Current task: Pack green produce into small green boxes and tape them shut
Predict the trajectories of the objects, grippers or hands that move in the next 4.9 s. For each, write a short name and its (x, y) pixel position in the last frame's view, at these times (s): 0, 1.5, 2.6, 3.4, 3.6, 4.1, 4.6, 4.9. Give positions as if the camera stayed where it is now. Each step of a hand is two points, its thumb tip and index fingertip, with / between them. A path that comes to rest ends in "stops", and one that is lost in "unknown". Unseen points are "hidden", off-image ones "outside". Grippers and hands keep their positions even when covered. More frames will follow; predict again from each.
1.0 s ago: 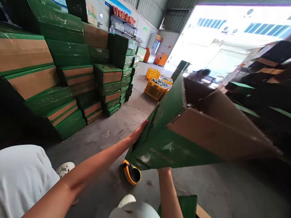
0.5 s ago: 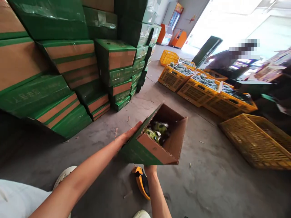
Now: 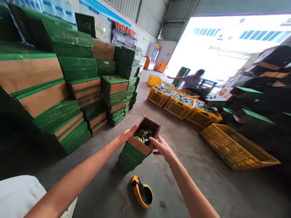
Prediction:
open green cardboard box: (139, 144) (132, 149) stops
left hand: (139, 126)/(143, 133) (87, 193)/(89, 189) (102, 183)/(108, 186) (99, 170)/(105, 173) (99, 168)/(105, 173) (100, 201)/(106, 197) (103, 211)/(111, 197) (97, 198)/(103, 191)

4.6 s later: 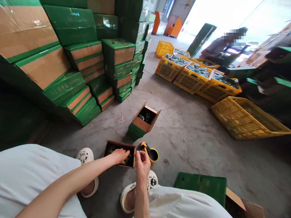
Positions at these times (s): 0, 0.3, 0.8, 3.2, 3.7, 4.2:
left hand: (121, 165)/(127, 157) (116, 156)/(120, 153) (111, 154)/(113, 154) (110, 150)/(110, 143) (113, 141)/(111, 142) unknown
right hand: (137, 151)/(137, 153) (134, 154)/(131, 154) (124, 162)/(121, 158) (129, 158)/(126, 158) (130, 157)/(130, 157) (130, 158)/(128, 160)

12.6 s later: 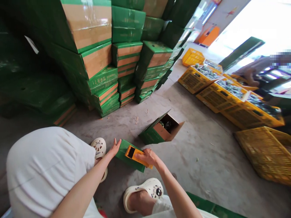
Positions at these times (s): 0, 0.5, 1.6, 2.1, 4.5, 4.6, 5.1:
small green cardboard box: (130, 155) (132, 157) (129, 157) (124, 146) (126, 152) (124, 153) (124, 153)
yellow tape dispenser: (139, 157) hidden (154, 169) (149, 160) hidden (152, 163) (145, 163)
left hand: (122, 145)/(121, 137) (122, 165)/(130, 142) (129, 165)/(142, 151) (125, 156)/(138, 143) (127, 153)/(121, 140) (127, 144)/(124, 138) (137, 148)/(134, 150)

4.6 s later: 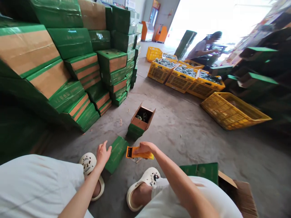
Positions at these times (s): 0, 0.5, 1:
yellow tape dispenser: (139, 153) (131, 155) (141, 166)
left hand: (113, 146)/(109, 143) (121, 145)/(120, 149) (107, 139)/(106, 143)
right hand: (135, 153)/(141, 154) (128, 154)/(134, 160) (135, 164)/(144, 168)

